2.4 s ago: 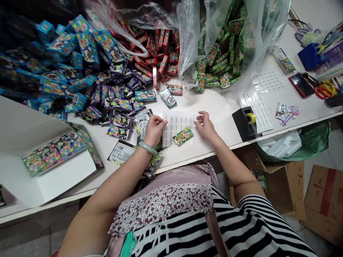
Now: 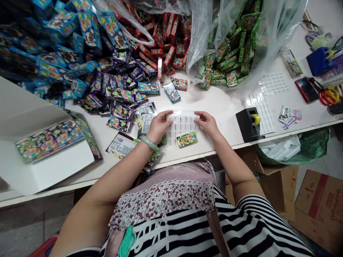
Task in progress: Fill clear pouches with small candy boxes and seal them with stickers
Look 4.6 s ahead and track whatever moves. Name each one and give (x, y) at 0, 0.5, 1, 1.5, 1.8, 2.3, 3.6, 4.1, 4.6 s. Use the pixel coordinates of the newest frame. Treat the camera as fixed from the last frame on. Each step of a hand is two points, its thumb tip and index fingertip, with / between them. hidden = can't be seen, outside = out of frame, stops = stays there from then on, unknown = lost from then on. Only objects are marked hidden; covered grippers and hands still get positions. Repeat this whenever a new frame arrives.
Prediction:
clear sticker sheet: (182, 127) (183, 131) (184, 133) (186, 136) (186, 137) (187, 139) (187, 139) (187, 138) (190, 139)
green candy box: (187, 139) (186, 138) (190, 141) (194, 147) stops
left hand: (174, 122)/(172, 112) (173, 122)/(173, 121) (178, 123)/(174, 126) (181, 127)/(178, 128) (181, 128)/(178, 129) (182, 128)/(178, 129) (179, 128)/(176, 131) (179, 129)/(176, 128) (179, 131)/(177, 132)
right hand: (194, 120)/(195, 113) (195, 122)/(197, 122) (194, 121)/(196, 123) (193, 125)/(195, 126) (192, 128)/(193, 126) (190, 128)/(191, 128) (188, 129)/(190, 129) (200, 129)/(194, 121) (204, 128)/(199, 115)

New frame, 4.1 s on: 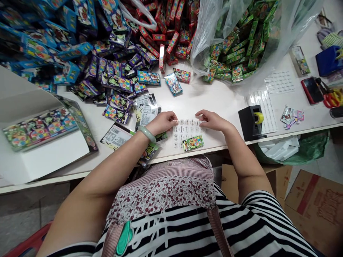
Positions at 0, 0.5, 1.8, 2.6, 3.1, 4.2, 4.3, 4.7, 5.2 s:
clear sticker sheet: (187, 133) (193, 133) (173, 139) stops
green candy box: (210, 72) (210, 72) (204, 103) (197, 104) (184, 102) (167, 129) (164, 131) hidden hidden
printed clear pouch: (125, 139) (125, 139) (135, 144) (136, 144) (136, 130) (149, 134) (150, 134) (143, 131) (133, 130)
left hand: (179, 124)/(176, 123) (179, 127)/(177, 127) (125, 140)/(109, 126) (138, 154)/(148, 135) (145, 145)/(130, 115) (151, 148)/(145, 122) (151, 147)/(144, 122) (148, 145)/(137, 120) (141, 143)/(124, 117)
right hand: (200, 126)/(195, 117) (205, 124)/(201, 111) (207, 109)/(210, 103) (196, 110)/(197, 96) (186, 117)/(181, 87) (173, 140)/(154, 122) (169, 141)/(151, 118) (155, 135)/(149, 118) (178, 78)/(183, 74)

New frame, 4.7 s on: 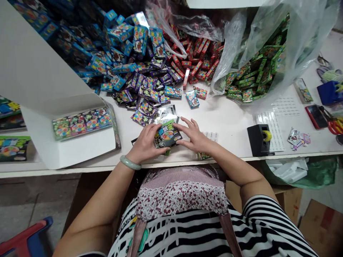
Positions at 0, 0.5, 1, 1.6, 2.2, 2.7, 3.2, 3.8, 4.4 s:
red candy box: (200, 93) (197, 93) (200, 105) (205, 109) (183, 133) (179, 132) hidden hidden hidden
purple candy box: (146, 108) (146, 108) (146, 108) (146, 108) (146, 108) (146, 108) (146, 109) (170, 120) (180, 123)
printed clear pouch: (167, 135) (159, 133) (156, 133) (162, 132) (166, 137) (167, 137) (161, 140) (143, 130) (161, 134)
left hand: (168, 148)/(163, 125) (162, 145)/(154, 121) (160, 145)/(152, 120) (165, 144)/(158, 120) (166, 150)/(163, 126) (168, 150)/(163, 125) (161, 156)/(154, 129) (150, 145)/(136, 121) (165, 147)/(157, 121)
right hand: (177, 139)/(173, 124) (197, 94)/(201, 92) (208, 106)/(205, 103) (201, 116)/(204, 104) (191, 141)/(177, 131) (179, 146)/(175, 126) (151, 111)/(155, 106) (175, 132)/(163, 115) (183, 134)/(173, 116)

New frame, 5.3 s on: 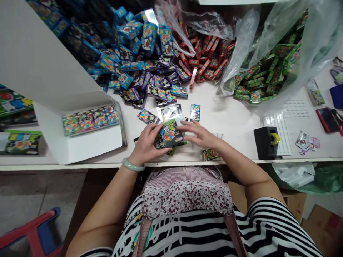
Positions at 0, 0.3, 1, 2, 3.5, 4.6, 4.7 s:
blue candy box: (195, 112) (195, 114) (205, 115) (193, 127) (192, 127) (173, 119) (167, 120)
printed clear pouch: (168, 135) (163, 132) (167, 131) (173, 136) (171, 134) (174, 140) (171, 141)
left hand: (170, 147)/(164, 122) (166, 145)/(158, 120) (170, 145)/(163, 119) (174, 151)/(172, 124) (175, 148)/(168, 122) (169, 132)/(160, 118) (167, 135)/(157, 120)
right hand: (184, 135)/(177, 126) (196, 121)/(192, 107) (205, 125)/(204, 114) (198, 141)/(191, 125) (194, 140)/(189, 127) (179, 127)/(172, 119) (174, 130)/(168, 121)

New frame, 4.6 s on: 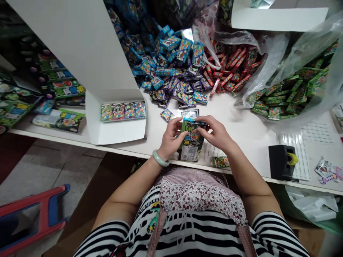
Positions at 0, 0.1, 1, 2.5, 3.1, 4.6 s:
blue candy box: (194, 121) (189, 121) (195, 125) (195, 130) (198, 127) hidden
printed clear pouch: (191, 141) (187, 141) (193, 144) (195, 145) (198, 144) (203, 142)
left hand: (188, 132)/(182, 119) (186, 134)/(180, 120) (187, 134)/(187, 123) (188, 135)/(190, 130) (190, 130)/(191, 128) (194, 126)/(192, 125)
right hand: (198, 129)/(194, 121) (194, 131)/(190, 122) (203, 131)/(205, 128) (204, 131)/(205, 135) (205, 132)/(204, 129) (217, 130)/(218, 131)

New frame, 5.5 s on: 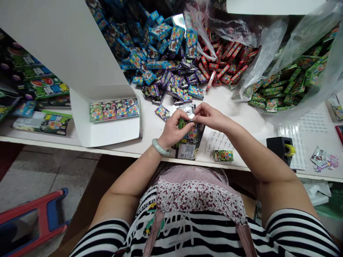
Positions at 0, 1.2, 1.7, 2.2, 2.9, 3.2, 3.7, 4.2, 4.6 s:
printed clear pouch: (189, 139) (110, 106) stops
printed clear pouch: hidden (183, 134) (183, 134) (181, 133) (182, 124) (181, 125) (185, 138) (191, 155) (189, 155)
left hand: (193, 123)/(187, 120) (130, 117)/(128, 103) (176, 133)/(174, 126) (169, 129)/(175, 125) (174, 126)/(176, 118) (181, 122)/(179, 118) (180, 123)/(173, 110) (179, 130)/(180, 132) (184, 134)/(182, 133)
right hand: (193, 119)/(195, 117) (197, 122)/(195, 118) (192, 127)/(193, 117) (194, 129)/(197, 125) (192, 118)/(188, 113) (189, 124)/(194, 126) (192, 142)/(194, 132) (201, 134)/(203, 135) (199, 136)/(201, 136)

